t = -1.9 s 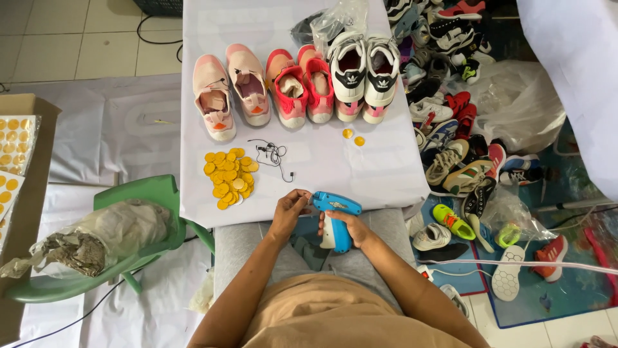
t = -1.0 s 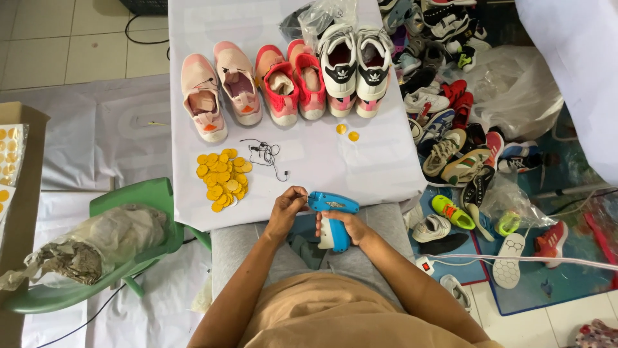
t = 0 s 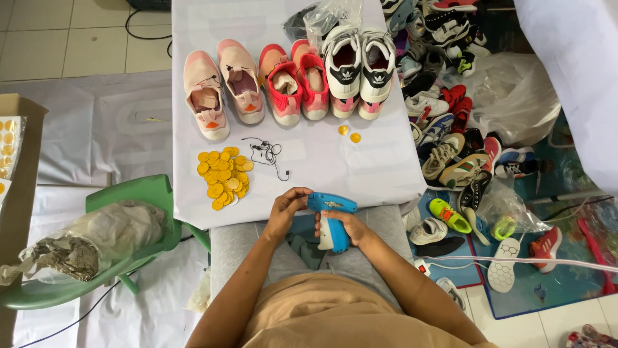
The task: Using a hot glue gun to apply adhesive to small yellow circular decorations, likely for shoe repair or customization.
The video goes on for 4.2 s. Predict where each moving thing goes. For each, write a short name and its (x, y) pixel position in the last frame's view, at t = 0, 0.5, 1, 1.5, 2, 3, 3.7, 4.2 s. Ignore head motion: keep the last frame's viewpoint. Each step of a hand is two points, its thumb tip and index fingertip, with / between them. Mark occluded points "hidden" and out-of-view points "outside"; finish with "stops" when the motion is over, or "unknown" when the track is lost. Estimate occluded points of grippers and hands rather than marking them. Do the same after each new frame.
yellow round tag: hidden hidden hidden (289, 186) (311, 170) hidden hidden hidden
left hand: (306, 200)/(312, 192) (307, 193)/(311, 191) (294, 188)/(300, 189) (290, 194)/(289, 173) (305, 167)/(317, 157) (316, 184)/(327, 177) (302, 192)/(309, 183) (298, 184)/(303, 186)
right hand: (322, 210)/(318, 216) (322, 211)/(317, 217) (322, 213)/(317, 219) (323, 209)/(319, 212) (315, 219)/(316, 213) (320, 208)/(322, 206) (310, 214)/(314, 210) (319, 215)/(317, 209)

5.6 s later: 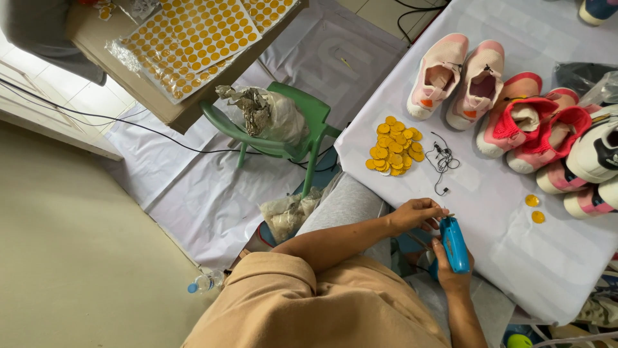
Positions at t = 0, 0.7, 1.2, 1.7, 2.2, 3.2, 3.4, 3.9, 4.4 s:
left hand: (444, 213)/(442, 215) (444, 220)/(446, 220) (445, 220)/(449, 216) (445, 220)/(451, 217) (446, 219)/(450, 217) (442, 219)/(446, 217) (444, 218)/(446, 217) (444, 221)/(446, 219) (429, 214)/(432, 212)
right hand: (437, 242)/(437, 240) (438, 245)/(438, 246) (440, 244)/(439, 241) (440, 242)/(439, 239) (440, 242)/(440, 242) (440, 242)/(440, 245) (440, 242)/(439, 244) (440, 243)/(439, 247) (424, 237)/(432, 231)

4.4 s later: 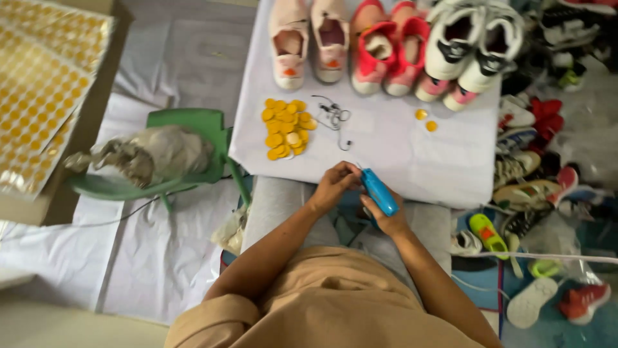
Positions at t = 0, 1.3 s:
right hand: (361, 199)/(366, 189) (374, 195)/(374, 195)

